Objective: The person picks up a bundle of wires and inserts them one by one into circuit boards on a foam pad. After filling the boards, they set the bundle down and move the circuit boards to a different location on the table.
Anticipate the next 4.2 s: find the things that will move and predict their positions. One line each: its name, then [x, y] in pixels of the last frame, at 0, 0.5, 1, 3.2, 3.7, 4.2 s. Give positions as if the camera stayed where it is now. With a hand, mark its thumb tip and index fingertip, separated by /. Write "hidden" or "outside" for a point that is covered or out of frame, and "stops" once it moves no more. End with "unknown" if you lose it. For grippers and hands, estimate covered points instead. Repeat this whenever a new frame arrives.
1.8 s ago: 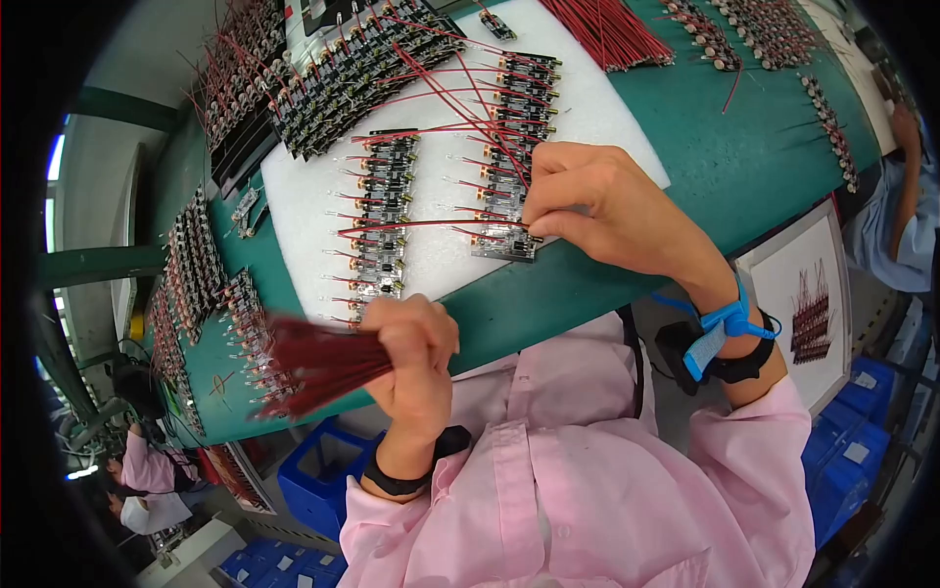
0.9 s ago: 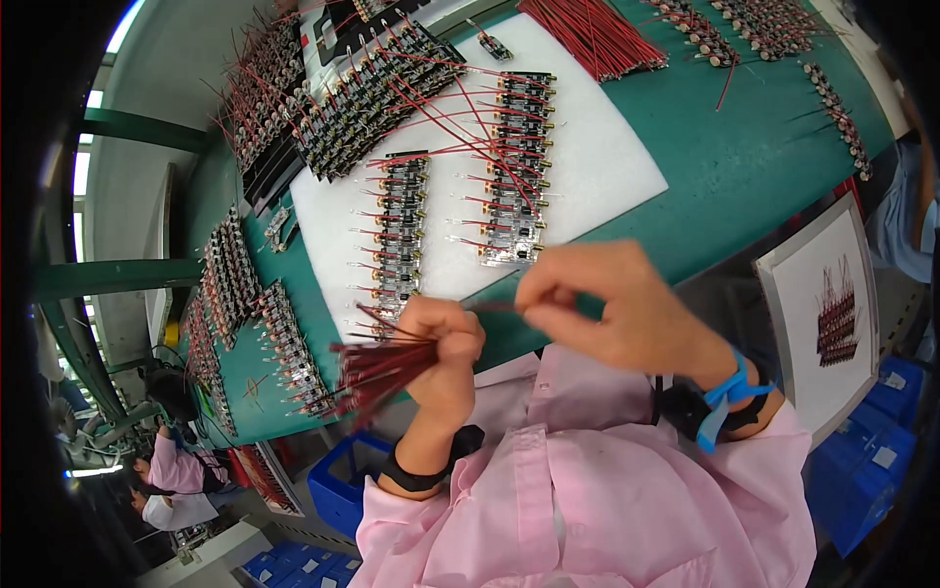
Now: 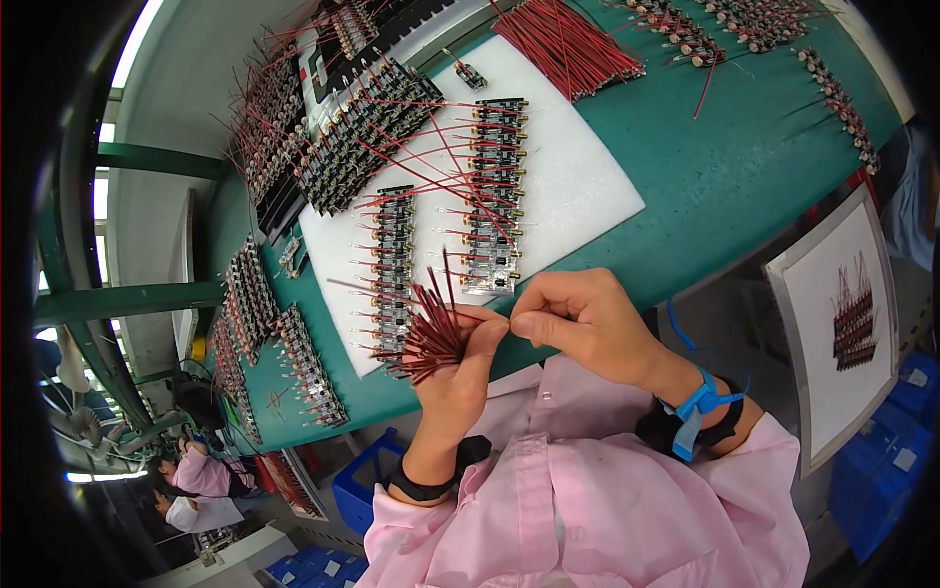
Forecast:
bundle of red wires: [432, 335] [421, 331] [434, 325] [484, 284] stops
single red wire: [411, 300] [415, 292] [391, 275] stops
left hand: [499, 324]/[498, 325] [504, 325]/[496, 313] [494, 300]/[491, 297] [490, 286]/[477, 279] stops
right hand: [519, 325]/[524, 330] [521, 321]/[523, 325] [538, 296]/[541, 293] [576, 246]/[573, 241] unknown

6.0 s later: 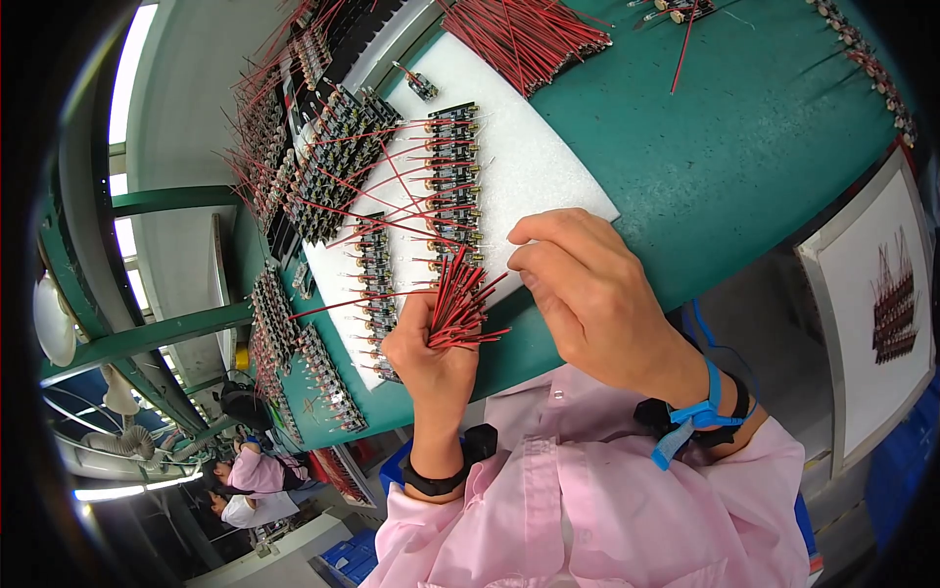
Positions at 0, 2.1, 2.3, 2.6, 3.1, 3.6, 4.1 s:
bundle of red wires: [457, 307] [450, 319] [448, 320] [408, 358] [410, 368] [437, 344] [482, 307]
single red wire: [364, 300] [360, 315] [359, 318] [372, 322] [413, 328] [473, 225] [431, 207]
left hand: [463, 292]/[458, 302] [465, 308]/[450, 302] [463, 308]/[449, 303] [456, 319]/[449, 314] [461, 353]/[457, 346] [451, 362]/[449, 342] [480, 337]/[484, 314]

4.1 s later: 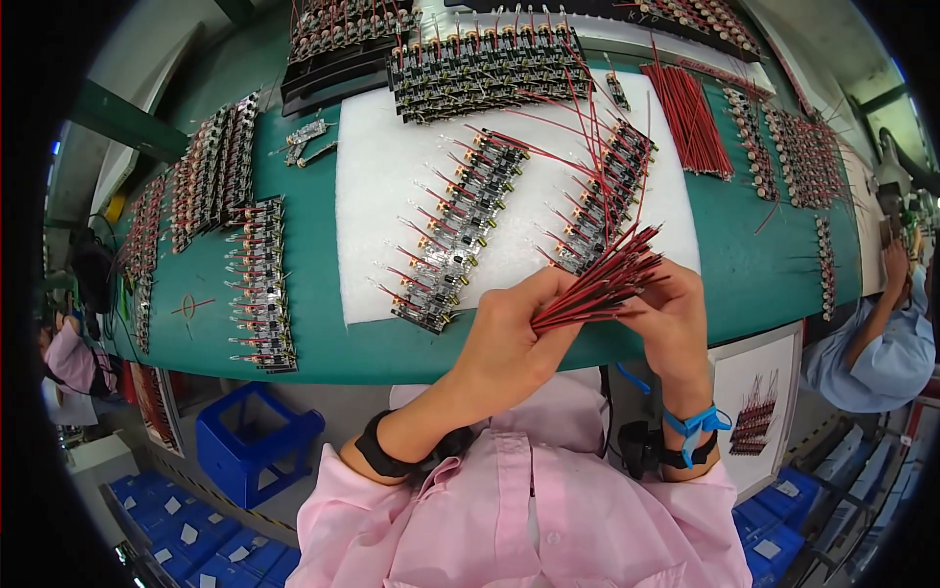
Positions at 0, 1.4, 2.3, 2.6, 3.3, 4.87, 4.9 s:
bundle of red wires: [595, 288] [475, 312] [455, 331] [444, 334] [445, 336] [524, 452] [525, 452]
single red wire: [643, 194] [564, 195] [544, 302] [544, 302] [536, 272] [687, 270] [686, 269]
left hand: [580, 313]/[584, 295] [537, 298]/[522, 324] [529, 302]/[517, 323] [511, 307]/[510, 320] [514, 301]/[507, 324] [575, 425]/[518, 390] [575, 422]/[517, 389]
right hand: [605, 293]/[609, 287] [601, 273]/[605, 263] [596, 269]/[603, 268] [592, 273]/[602, 271] [590, 267]/[595, 263] [636, 278]/[639, 270] [635, 278]/[639, 270]

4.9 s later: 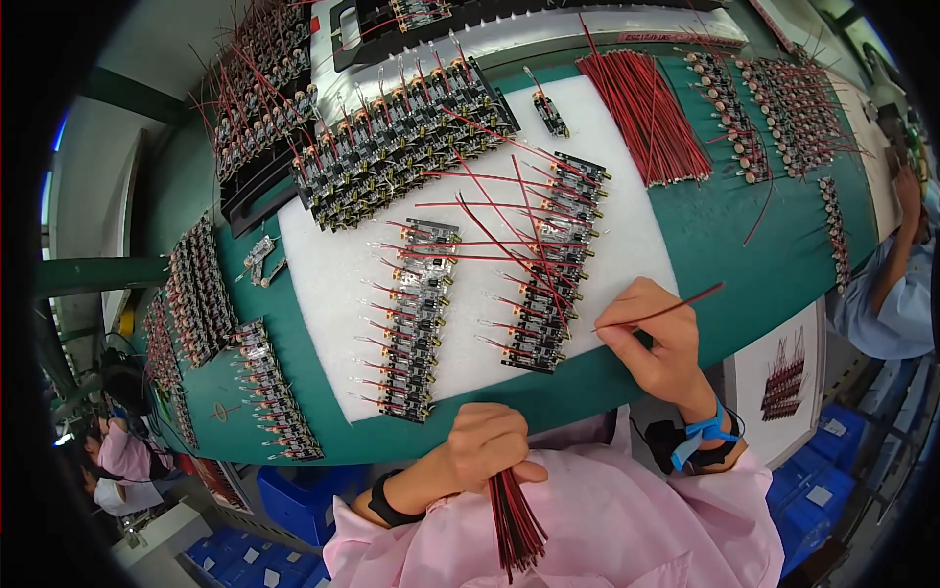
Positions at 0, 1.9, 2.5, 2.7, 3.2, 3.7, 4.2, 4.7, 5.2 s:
bundle of red wires: [513, 513] [438, 426] [436, 430] [436, 431] [435, 434] [475, 408] [511, 383] [527, 393] [545, 406]
single red wire: [661, 312] [520, 345] [517, 321] [517, 338] [520, 359] [523, 350] [578, 309] [552, 294] [495, 289]
left hand: [557, 481]/[502, 458] [489, 404]/[475, 415] unknown
right hand: [606, 329]/[607, 324] [556, 351]/[556, 345] [555, 351]/[556, 343] [555, 351]/[556, 343] [554, 354]/[556, 346] [555, 349]/[555, 344] [564, 359]/[569, 352] [556, 374]/[564, 366] [547, 388]/[564, 376]

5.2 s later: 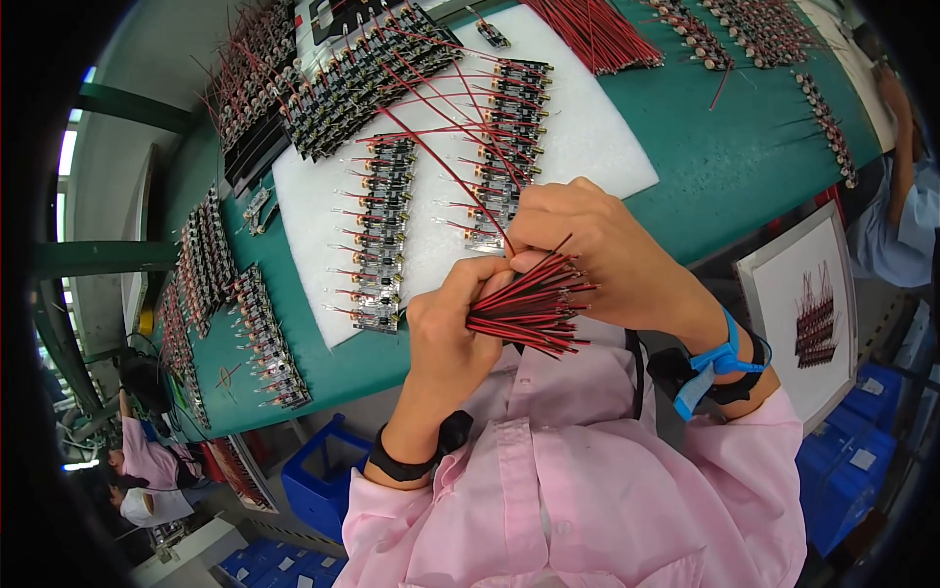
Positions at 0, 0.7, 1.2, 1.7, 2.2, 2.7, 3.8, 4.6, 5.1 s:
bundle of red wires: [526, 306] [515, 292] [495, 272] [368, 354] [366, 353] [364, 351] [363, 347] [386, 349] [435, 323]
single red wire: [449, 172] [449, 202] [435, 198] [437, 235] [437, 258] [450, 268] [466, 256] [490, 306] [546, 194]
left hand: [508, 288]/[506, 265] [507, 279]/[507, 259] [483, 278]/[489, 244] [417, 284]/[438, 270] [416, 284]/[437, 272] [417, 287]/[436, 272] [417, 279]/[433, 272] [423, 277]/[436, 273] [461, 286]/[458, 265]
right hand: [518, 273]/[534, 256] [525, 286]/[539, 259] [544, 222]/[538, 220] [533, 236]/[537, 233] [531, 232]/[534, 233] [527, 233]/[532, 237] [522, 237]/[536, 240] [536, 240]/[541, 244] [550, 234]/[560, 229]

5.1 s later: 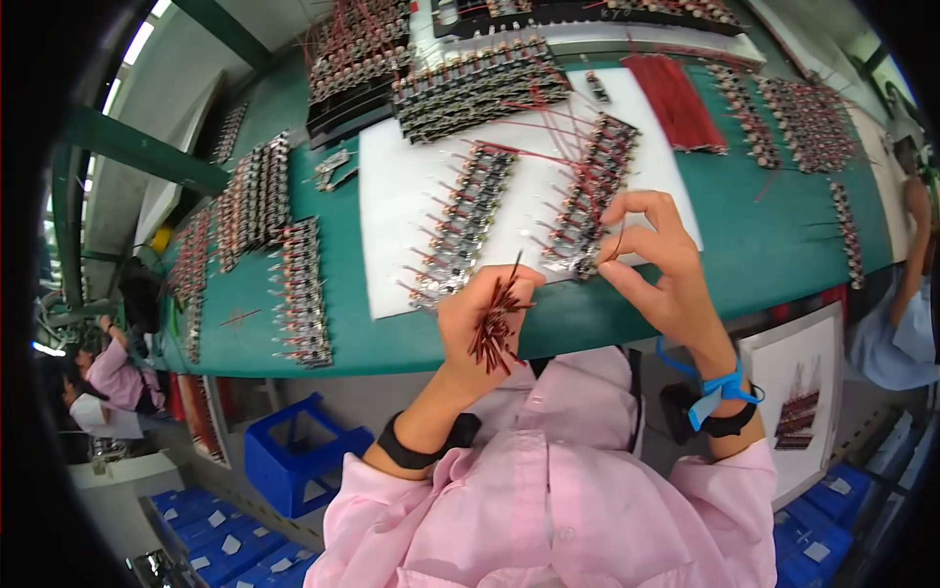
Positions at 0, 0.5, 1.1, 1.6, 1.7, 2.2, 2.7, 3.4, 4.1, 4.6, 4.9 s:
bundle of red wires: [495, 320] [583, 334] [385, 401] [399, 267] [447, 251] [487, 222] [281, 283] [249, 268] [288, 96] [300, 84] [282, 76]
single red wire: [620, 238] [623, 218] [423, 341] hidden hidden hidden hidden hidden hidden hidden hidden
long circuit board strip: [464, 225] [464, 225] [464, 225] [464, 225] [464, 225] [481, 232] [307, 294] stops
short circuit board strip: [229, 132] [229, 132] [229, 132] [229, 132] [229, 132] [229, 132] [229, 132] [229, 132] [229, 132] [276, 75] [258, 69]
left hand: [527, 295]/[532, 276] [564, 336]/[570, 314] [417, 379]/[422, 365] [390, 286]/[381, 291] [425, 267]/[410, 260] [453, 250]/[442, 240] [290, 300]/[281, 304] [236, 287]/[230, 292] [274, 115]/[271, 112] [289, 109]/[285, 106] [273, 97]/[263, 98]
right hand: [613, 271]/[624, 269] [588, 314]/[597, 311] [461, 404]/[449, 392] [501, 374]/[495, 368] [510, 375]/[507, 371] [530, 368]/[528, 365] [525, 365]/[523, 363] [525, 361]/[522, 357] [535, 341]/[537, 338] [534, 336]/[537, 332] [537, 333]/[541, 332]

